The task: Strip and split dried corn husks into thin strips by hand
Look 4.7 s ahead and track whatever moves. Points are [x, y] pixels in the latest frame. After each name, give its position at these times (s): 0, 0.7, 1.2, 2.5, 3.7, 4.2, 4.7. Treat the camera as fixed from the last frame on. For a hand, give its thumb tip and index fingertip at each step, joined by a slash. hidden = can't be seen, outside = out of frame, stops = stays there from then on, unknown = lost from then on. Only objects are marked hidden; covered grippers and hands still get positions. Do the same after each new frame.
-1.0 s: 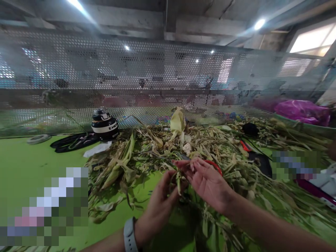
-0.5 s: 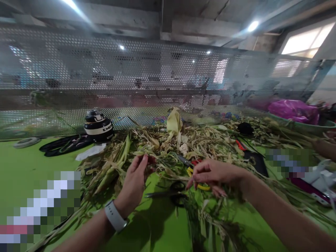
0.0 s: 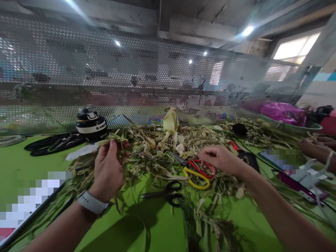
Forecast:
small knotted corn husk piece: [111, 142] [139, 149] [144, 153] [151, 157] [150, 159] stops
black scissors: [166, 194] [164, 193] [186, 178] [184, 166] [187, 172] stops
left hand: [118, 139]/[119, 143] [147, 152]/[148, 153] [151, 157]/[153, 157] [157, 163]/[159, 165] [154, 161]/[152, 163] [156, 163]/[153, 165] [156, 163]/[154, 166]
right hand: [198, 158]/[204, 168] [176, 197]/[173, 186] [199, 179]/[193, 175] [186, 175]/[190, 170] [185, 182]/[190, 177] stops

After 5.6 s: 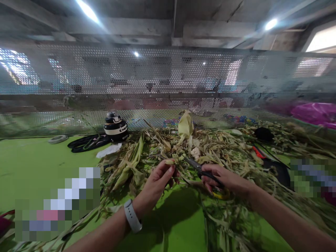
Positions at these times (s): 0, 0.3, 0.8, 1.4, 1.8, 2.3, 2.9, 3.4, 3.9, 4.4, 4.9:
small knotted corn husk piece: [170, 162] [171, 164] [173, 166] [174, 166] [174, 165] [174, 167] [173, 166] [172, 168] stops
black scissors: [201, 172] [201, 175] [202, 177] [201, 177] [202, 179] [202, 179] [200, 178] [199, 178] [203, 177] stops
left hand: [176, 168]/[177, 164] [178, 170]/[178, 172] [179, 169]/[174, 180] [180, 171]/[175, 182] [180, 171]/[176, 182] [181, 172]/[176, 181] [179, 171]/[177, 180] [182, 174]/[182, 178] [182, 175]/[182, 179] [182, 176]/[184, 172] [181, 177]/[184, 175]
right hand: [199, 179]/[207, 183] [198, 183]/[206, 183] [197, 186]/[205, 183] [198, 187]/[205, 184] [197, 188]/[206, 184] [196, 186]/[206, 183] stops

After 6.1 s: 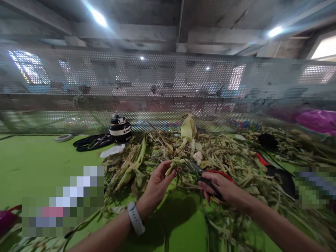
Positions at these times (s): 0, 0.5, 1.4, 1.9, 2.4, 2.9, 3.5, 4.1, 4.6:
small knotted corn husk piece: [174, 165] [176, 167] [171, 166] [176, 170] [178, 172] [177, 172] [177, 174] [179, 176] [161, 157]
black scissors: [201, 178] [201, 176] [194, 194] [191, 198] [191, 198] [191, 197] [192, 197] [193, 206] [188, 229]
left hand: [178, 171]/[175, 164] [180, 172]/[178, 165] [176, 171]/[170, 163] [180, 175]/[175, 168] [182, 178]/[177, 170] [181, 177]/[177, 170] [181, 178]/[177, 170] [183, 180]/[178, 172] [163, 156]/[162, 155]
right hand: [196, 185]/[203, 191] [197, 183]/[206, 189] [193, 205]/[201, 211] [188, 212]/[199, 210] [187, 213]/[199, 209] [187, 210]/[199, 208] [186, 213]/[198, 209] [186, 224]/[197, 215] [203, 242]/[195, 221]

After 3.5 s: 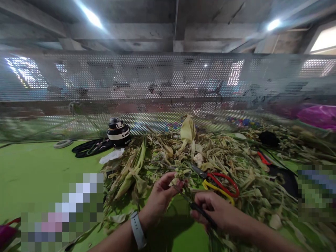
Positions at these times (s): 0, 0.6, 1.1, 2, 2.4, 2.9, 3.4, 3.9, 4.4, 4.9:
small knotted corn husk piece: [177, 180] [179, 181] [160, 163] [178, 172] [180, 174] [181, 179] [181, 180] [179, 179] [176, 171] [162, 158]
black scissors: [193, 205] [194, 216] [190, 238] [182, 242] stops
left hand: [181, 184]/[177, 175] [184, 186]/[178, 177] [162, 161]/[161, 160] [183, 178]/[185, 178] [182, 177]/[179, 185] [180, 179]/[182, 179] [183, 182]/[181, 180] [182, 179]/[177, 183] [177, 174]/[174, 162] [165, 163]/[162, 161]
right hand: [188, 222]/[200, 216] [188, 233]/[199, 222] [205, 249]/[197, 227] [183, 170]/[189, 185] [185, 175]/[192, 186] [185, 184]/[191, 194] [184, 182]/[189, 192] [181, 179]/[187, 187] [179, 179]/[183, 188] [177, 194]/[182, 204]

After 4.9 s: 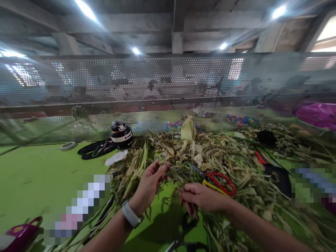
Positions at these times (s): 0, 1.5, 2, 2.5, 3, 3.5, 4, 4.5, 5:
green corn husk bundle: [137, 172] [137, 173] [140, 167] [171, 172] [167, 173] [169, 170] [168, 172] [175, 175] [174, 181]
left hand: [167, 167]/[164, 165] [136, 166]/[137, 167] [148, 158]/[147, 157] [172, 179]/[175, 176] [169, 169]/[172, 160] [169, 169]/[167, 158] [165, 177]/[174, 163] [167, 173]/[173, 174] unknown
right hand: [178, 196]/[183, 204] [186, 224]/[185, 225] [187, 222]/[187, 222] [174, 168]/[175, 168] [178, 166]/[176, 161] [181, 160]/[182, 166] [182, 163]/[182, 168] [179, 168]/[176, 161] [179, 163]/[176, 164]

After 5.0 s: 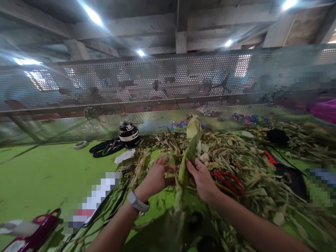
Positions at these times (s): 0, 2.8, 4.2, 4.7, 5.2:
green corn husk bundle: [182, 178] [177, 187] [190, 185] [180, 171] [135, 175]
single green husk leaf: hidden hidden [190, 150] [213, 138] [190, 161]
right hand: [187, 161]/[184, 162] [189, 183]/[184, 192] [193, 152]/[191, 157] [213, 136]/[212, 139] [190, 158]/[192, 156]

